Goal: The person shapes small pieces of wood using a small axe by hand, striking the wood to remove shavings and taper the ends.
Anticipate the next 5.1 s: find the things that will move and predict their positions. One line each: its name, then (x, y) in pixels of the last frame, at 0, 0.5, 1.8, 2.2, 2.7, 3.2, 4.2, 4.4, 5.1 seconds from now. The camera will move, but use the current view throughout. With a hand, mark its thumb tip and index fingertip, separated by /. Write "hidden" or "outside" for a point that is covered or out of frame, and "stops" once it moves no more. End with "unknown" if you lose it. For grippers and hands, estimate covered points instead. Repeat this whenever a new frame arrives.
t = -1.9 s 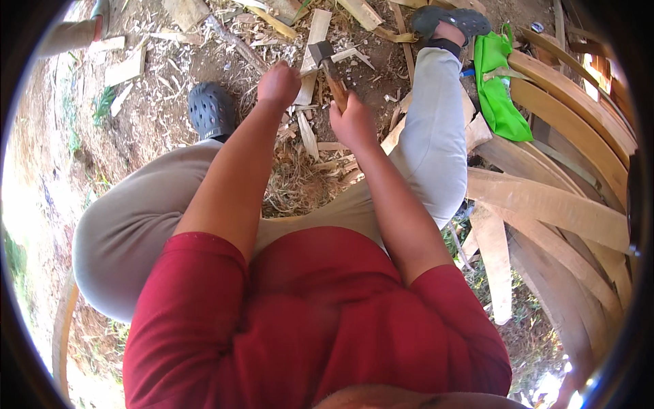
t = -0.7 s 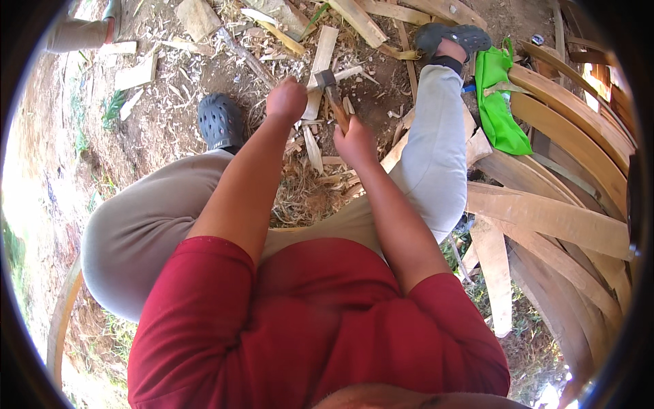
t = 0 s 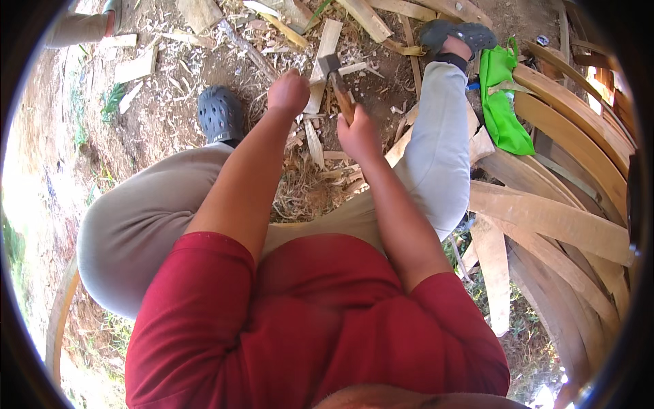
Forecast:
small axe with wooden handle: (342, 96) (342, 96) (508, 260) (459, 232) (363, 243) (361, 251) (490, 240) (445, 172) (370, 110)
pale tapered piece of wood: (309, 84) (309, 84) (450, 290) (440, 253) (288, 248) (254, 267) (237, 175) (288, 113) (303, 81)
left hand: (303, 83)/(303, 86) (304, 85)/(303, 88) (336, 387)/(415, 335) (345, 390)/(381, 400) outside/(57, 248) (133, 393)/(144, 364) (206, 163)/(235, 80) (303, 81)/(309, 80) (303, 92)/(294, 96)
right hand: (340, 117)/(349, 115) (341, 116)/(350, 117) (532, 247)/(539, 236) (492, 222)/(492, 187) (362, 233)/(349, 202) (329, 251)/(347, 226) (489, 239)/(490, 203) (448, 139)/(440, 132) (327, 92)/(336, 77)

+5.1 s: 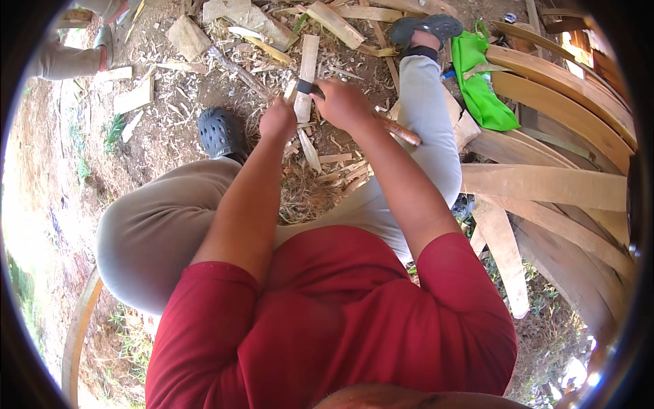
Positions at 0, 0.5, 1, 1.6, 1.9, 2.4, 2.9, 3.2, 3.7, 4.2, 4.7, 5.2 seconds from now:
small axe with wooden handle: (353, 108) (336, 123) (339, 123) (335, 123) (335, 120) (336, 120) (334, 118) (333, 115) (344, 113) (334, 115) stops
left hand: (291, 103)/(283, 108) (291, 112)/(285, 113) (297, 111)/(290, 110) (293, 114)/(288, 110) (290, 111)/(289, 118) (292, 116)/(293, 119) (293, 110)/(292, 116) (293, 117)/(293, 118) (296, 109)/(289, 119) (293, 113)/(292, 121) (294, 114)/(293, 119) (292, 108)/(291, 117)
right hand: (312, 99)/(317, 84) (306, 117)/(303, 97) (314, 106)/(303, 93) (310, 106)/(300, 91) (311, 105)/(305, 90) (315, 107)/(306, 91) (318, 104)/(309, 91) (313, 104)/(308, 88) (322, 100)/(322, 92) (309, 102)/(308, 87) (313, 102)/(312, 91) (313, 97)/(311, 88)

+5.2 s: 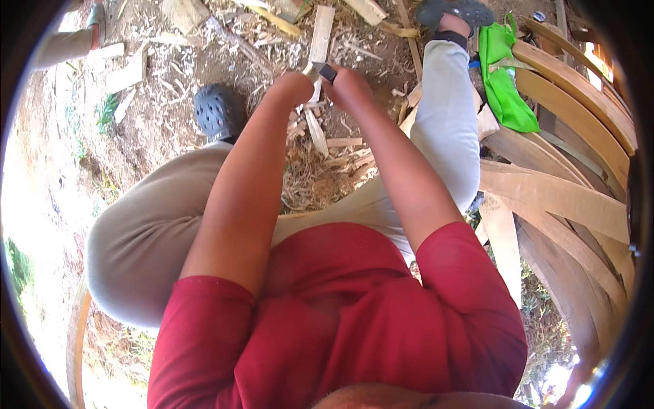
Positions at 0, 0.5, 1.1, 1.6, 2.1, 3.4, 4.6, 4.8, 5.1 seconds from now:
left hand: (302, 86)/(300, 96) (303, 90)/(300, 97) (301, 86)/(299, 92) (304, 88)/(302, 94) (303, 88)/(299, 95) (304, 89)/(299, 94) (301, 89)/(299, 95) (306, 89)/(302, 98) (296, 80)/(289, 88)
right hand: (326, 76)/(325, 66) (329, 81)/(325, 68) (320, 78)/(317, 69) (333, 82)/(328, 70) (328, 78)/(326, 66) (321, 77)/(320, 69) (325, 84)/(317, 70) (335, 69)/(337, 58) (346, 62)/(346, 60)

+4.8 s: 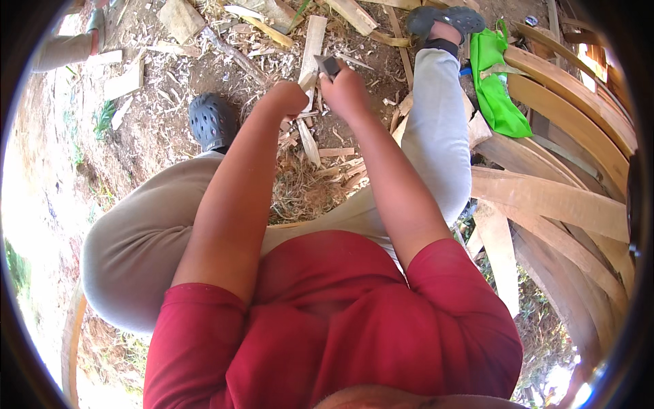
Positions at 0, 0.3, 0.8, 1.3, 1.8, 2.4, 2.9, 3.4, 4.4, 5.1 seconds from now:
small axe with wooden handle: (347, 97) (349, 105) (335, 98) (323, 86) (330, 88) (333, 84) (337, 92) (360, 99) (337, 97) (341, 98)
pale tapered piece of wood: (306, 83) (299, 78) (303, 78) (293, 74) (299, 76) (300, 76) (300, 77) (304, 75) (303, 78) (310, 80)
left hand: (297, 100)/(294, 108) (287, 91)/(281, 99) (292, 84)/(283, 84) (289, 78)/(280, 81) (288, 79)/(281, 80) (285, 81)/(279, 81) (286, 82)/(279, 83) (288, 78)/(283, 75) (298, 83)/(295, 75) (303, 84)/(301, 79)
right hand: (325, 80)/(327, 68) (335, 72)/(336, 70) (315, 77)/(320, 77) (307, 68)/(313, 69) (311, 67)/(317, 68) (312, 67)/(320, 68) (319, 74)/(324, 76) (346, 66)/(350, 69) (322, 73)/(328, 77) (325, 76)/(331, 77)

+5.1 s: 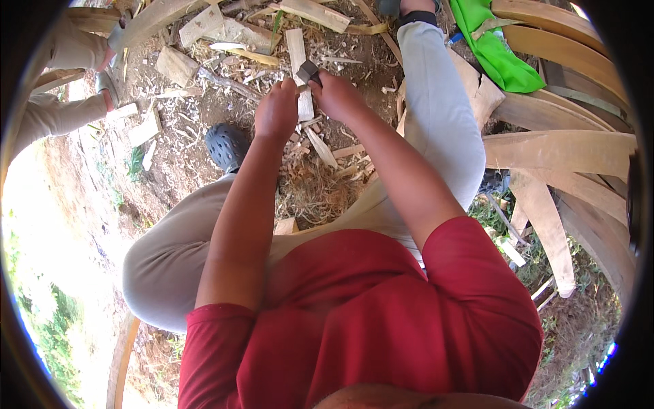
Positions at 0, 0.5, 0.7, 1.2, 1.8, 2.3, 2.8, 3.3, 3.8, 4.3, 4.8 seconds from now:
small axe with wooden handle: (333, 98) (325, 99) (325, 103) (325, 92) (322, 95) (314, 86) (311, 99) (313, 87) (311, 100) (309, 89) (333, 85)
pale tapered piece of wood: (298, 90) (292, 93) (292, 90) (292, 92) (286, 92) (284, 93) (279, 95) (280, 95) (277, 96) (276, 97) (273, 102)
left hand: (293, 96)/(290, 92) (290, 96)/(284, 93) (291, 94)/(286, 89) (285, 99)/(279, 95) (282, 95)/(275, 92) (279, 96)/(273, 92) (276, 96)/(268, 94) (274, 98)/(267, 95) (274, 100)/(267, 96) (270, 100)/(263, 97) (264, 107)/(258, 101)
right hand: (311, 82)/(318, 82) (304, 86)/(312, 85) (310, 89)/(316, 88) (304, 80)/(309, 84) (301, 83)/(307, 87) (296, 77)/(304, 82) (292, 88)/(298, 89) (294, 80)/(300, 83) (294, 85)/(301, 84) (293, 84)/(298, 84) (315, 69)/(320, 71)

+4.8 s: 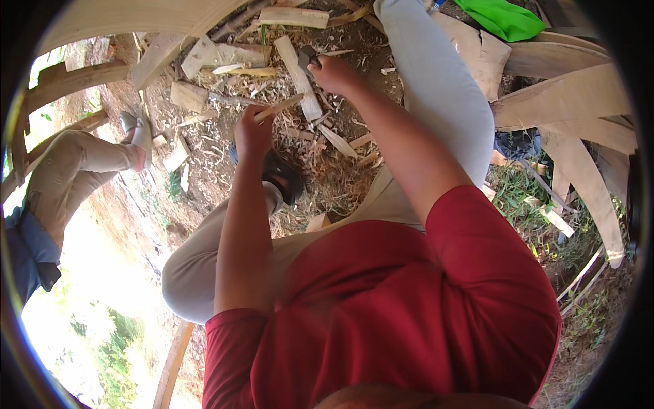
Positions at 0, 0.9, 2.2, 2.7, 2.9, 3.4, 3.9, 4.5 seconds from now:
small axe with wooden handle: (333, 79) (371, 144) (292, 213) (343, 105) (332, 106) (315, 97) (314, 103) (338, 94)
pale tapered piece of wood: (278, 107) (233, 172) (277, 231) (276, 92) (285, 95) (276, 93) (276, 98) (288, 85)
left hand: (270, 114)/(264, 110) (219, 207)/(204, 191) (238, 230)/(218, 195) (270, 98)/(261, 92) (281, 101)/(275, 95) (277, 99)/(272, 96) (278, 101)/(271, 99) (285, 90)/(277, 88)
right hand: (310, 68)/(318, 68) (290, 106)/(313, 74) (219, 246)/(189, 194) (298, 71)/(309, 66) (297, 78)/(308, 71) (284, 81)/(293, 76) (284, 86)/(290, 78) (301, 66)/(307, 59)

